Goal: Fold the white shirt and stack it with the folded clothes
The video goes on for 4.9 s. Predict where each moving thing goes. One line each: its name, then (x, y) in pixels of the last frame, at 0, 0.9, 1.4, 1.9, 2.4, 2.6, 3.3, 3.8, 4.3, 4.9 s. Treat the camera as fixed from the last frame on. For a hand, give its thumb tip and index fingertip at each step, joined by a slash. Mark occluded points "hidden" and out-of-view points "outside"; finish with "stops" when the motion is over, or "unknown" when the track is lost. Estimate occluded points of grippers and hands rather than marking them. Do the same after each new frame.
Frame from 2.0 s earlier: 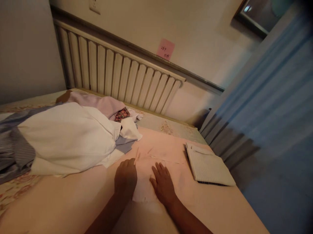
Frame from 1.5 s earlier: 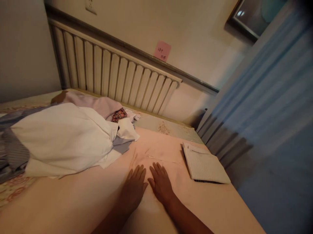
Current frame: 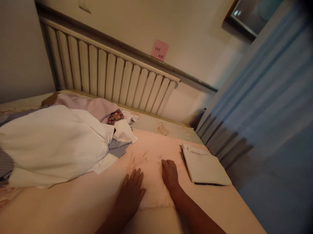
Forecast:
right hand: (166, 165)/(162, 161) (162, 168)/(159, 165) (160, 169)/(154, 162) (162, 168)/(159, 165) (167, 167)/(165, 165) stops

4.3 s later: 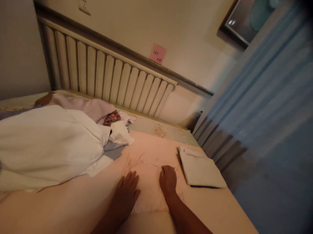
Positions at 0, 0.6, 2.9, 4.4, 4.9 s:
folded pink garment: (152, 184) (152, 184) (155, 185) (162, 209) (165, 208)
left hand: (136, 189)/(139, 177) (135, 188)/(139, 178) (126, 187)/(122, 178) (134, 198)/(129, 195) (141, 193)/(138, 194)
right hand: (165, 171)/(161, 169) (165, 171)/(162, 169) (182, 193)/(180, 194) (191, 203)/(187, 196) (191, 193)/(186, 193)

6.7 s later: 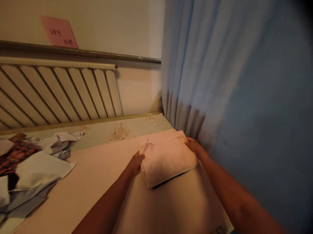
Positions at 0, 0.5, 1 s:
right hand: (185, 144)/(181, 140) (186, 151)/(184, 148) (188, 149)/(186, 143)

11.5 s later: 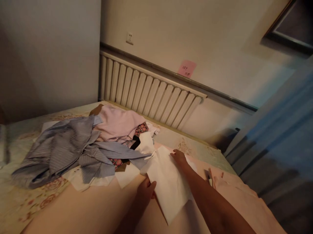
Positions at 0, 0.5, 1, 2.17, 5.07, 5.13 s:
white shirt: (167, 182) (173, 184) (192, 233) outside outside outside
left hand: (157, 182)/(156, 183) (158, 185)/(159, 186) outside outside unknown
right hand: (172, 153)/(173, 152) (194, 171)/(191, 171) outside outside outside outside

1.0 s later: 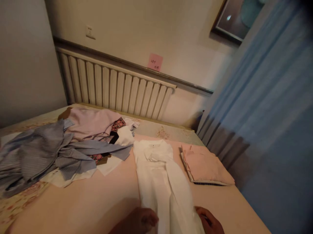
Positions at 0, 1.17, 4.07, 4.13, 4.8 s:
white shirt: (164, 192) (164, 210) (159, 197) stops
left hand: (151, 221)/(153, 218) (146, 233)/outside unknown
right hand: (200, 213)/(197, 213) outside/(204, 231) (182, 206)/(180, 192) (180, 208)/(178, 194) (179, 208)/(177, 194)

